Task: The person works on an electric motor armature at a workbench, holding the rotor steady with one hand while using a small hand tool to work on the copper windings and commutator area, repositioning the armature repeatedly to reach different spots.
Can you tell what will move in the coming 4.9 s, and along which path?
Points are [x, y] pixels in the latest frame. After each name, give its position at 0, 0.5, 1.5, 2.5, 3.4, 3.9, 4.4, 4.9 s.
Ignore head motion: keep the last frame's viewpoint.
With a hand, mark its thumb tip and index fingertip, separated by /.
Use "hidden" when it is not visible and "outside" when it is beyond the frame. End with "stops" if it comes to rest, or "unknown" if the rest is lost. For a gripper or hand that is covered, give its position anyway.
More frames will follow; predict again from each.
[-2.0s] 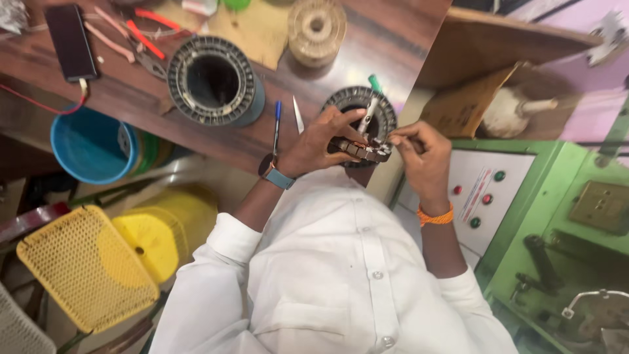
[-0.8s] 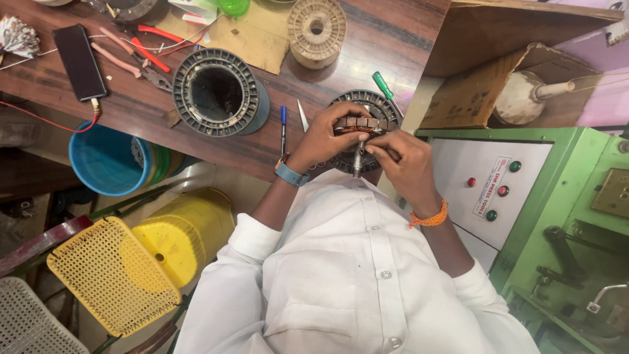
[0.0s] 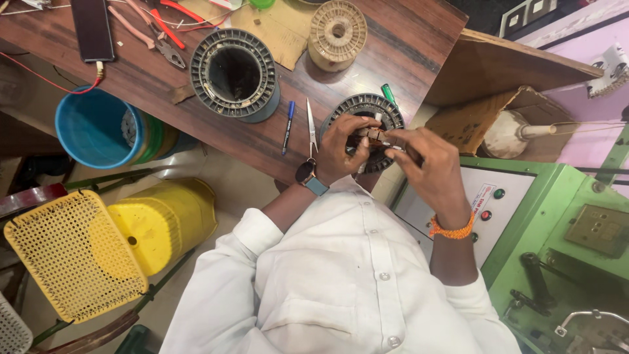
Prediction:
left hand: [366, 138]/[363, 120] [367, 139]/[359, 103] [374, 143]/[378, 123] [367, 154]/[379, 133] [357, 151]/[361, 142] [358, 150]/[361, 125] [366, 152]/[374, 134] [372, 165]/[374, 133]
right hand: [387, 152]/[390, 137] [384, 113]/[383, 110] [387, 157]/[388, 153] [393, 154]/[392, 145] [370, 172]/[375, 168] [375, 116]/[377, 112] [387, 155]/[392, 153] [364, 170]/[365, 164]

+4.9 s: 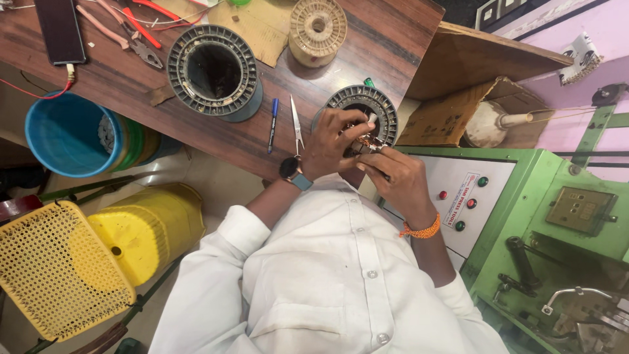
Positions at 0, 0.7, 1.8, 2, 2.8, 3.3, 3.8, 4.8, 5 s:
motor armature with copper windings and steel shaft: [365, 142] [364, 139] [372, 133] [370, 134] [369, 136] [361, 147] [355, 155] [358, 140] [352, 129]
left hand: [369, 159]/[371, 126] [356, 146]/[380, 114] [370, 143]/[379, 124] [372, 139]/[380, 122] [363, 140]/[367, 125] [355, 153]/[365, 136] [341, 165]/[355, 148] [351, 147]/[357, 127] [349, 121]/[348, 107]
right hand: [361, 165]/[362, 159] [381, 151]/[385, 149] [405, 110]/[410, 100] [425, 148]/[429, 142] [346, 169]/[356, 158] [407, 181]/[414, 166] [375, 144]/[375, 136] [393, 148]/[398, 126] [378, 176]/[395, 141]

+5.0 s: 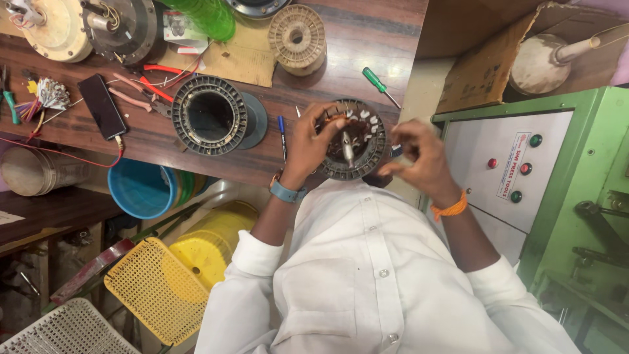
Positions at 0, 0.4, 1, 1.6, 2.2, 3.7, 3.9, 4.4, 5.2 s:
left hand: [342, 122]/[340, 108] [348, 121]/[347, 104] [348, 140]/[350, 121] [347, 137]/[350, 116] [343, 129]/[346, 110] [348, 129]/[350, 111] [347, 130]/[350, 112] [346, 124]/[350, 96] [340, 124]/[333, 125]
right hand: [380, 173]/[394, 131] [354, 158]/[364, 148] [408, 136]/[409, 122] [405, 120]/[393, 124] [420, 103]/[397, 115] [383, 131]/[383, 131] [383, 126]/[383, 129] [390, 109]/[385, 103] [361, 161]/[358, 151]

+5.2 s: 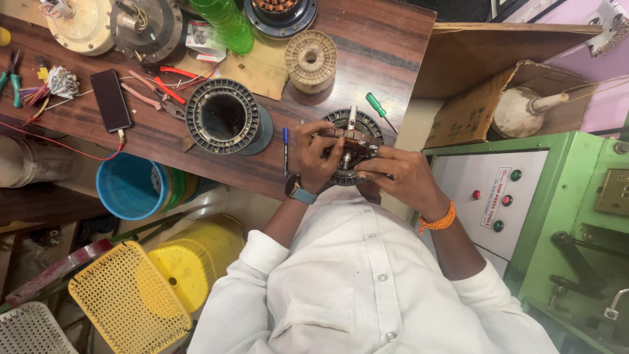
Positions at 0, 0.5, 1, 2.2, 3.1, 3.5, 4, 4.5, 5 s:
left hand: [347, 140]/[340, 140] [357, 149]/[354, 144] [347, 137]/[341, 138] [363, 144]/[357, 142] [349, 137]/[345, 139] [369, 140]/[358, 109] [361, 143]/[364, 131] [355, 142]/[349, 139] [352, 140]/[347, 137]
right hand: [365, 175]/[363, 166] [364, 167]/[364, 158] [355, 111]/[355, 108] [370, 156]/[374, 148] [356, 111]/[358, 107] [379, 114]/[380, 115] [363, 151]/[366, 144] [359, 128]/[361, 125] [364, 117]/[365, 118]

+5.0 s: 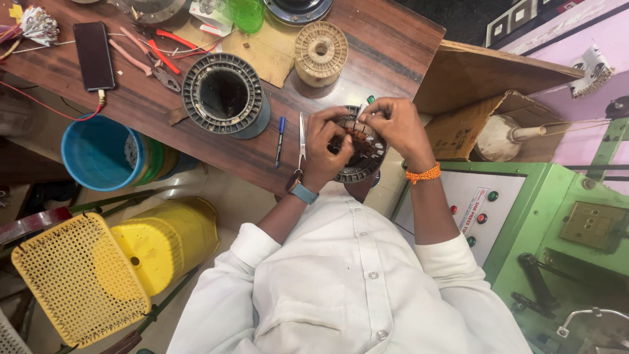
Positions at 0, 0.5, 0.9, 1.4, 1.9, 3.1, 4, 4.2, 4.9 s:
left hand: [350, 138]/[345, 135] [366, 139]/[373, 104] [363, 144]/[370, 130] [365, 143]/[363, 141] [354, 131]/[350, 133] [371, 135]/[378, 114] [368, 140]/[367, 137] [362, 136]/[357, 136] [366, 132]/[363, 117]
right hand: [363, 118]/[364, 120] [395, 133]/[396, 133] [365, 148]/[368, 143] [373, 150]/[377, 145] [376, 118]/[381, 115] [387, 141]/[386, 136] [376, 150]/[377, 142] [375, 140]/[379, 134] [376, 110]/[378, 109]

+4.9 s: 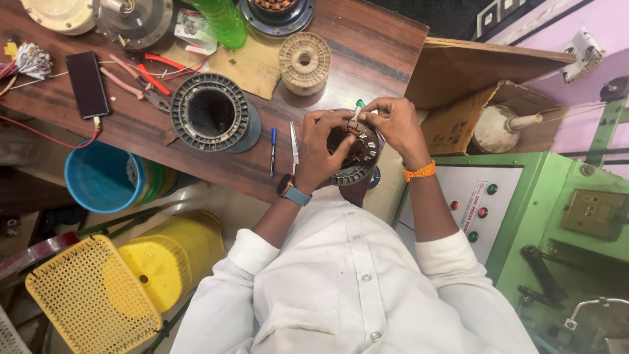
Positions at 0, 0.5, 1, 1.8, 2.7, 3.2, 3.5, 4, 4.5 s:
left hand: [352, 139]/[347, 124] [360, 143]/[363, 120] [358, 153]/[356, 146] [349, 131]/[343, 128] [357, 147]/[357, 137] [348, 134]/[340, 135] [355, 133]/[346, 130] [362, 141]/[365, 112] [358, 146]/[358, 137]
right hand: [362, 115]/[363, 114] [370, 141]/[374, 136] [359, 161]/[363, 153] [353, 113]/[353, 114] [356, 156]/[358, 148] [359, 120]/[360, 118] [362, 109]/[362, 111] [383, 140]/[384, 141] [356, 159]/[360, 153]

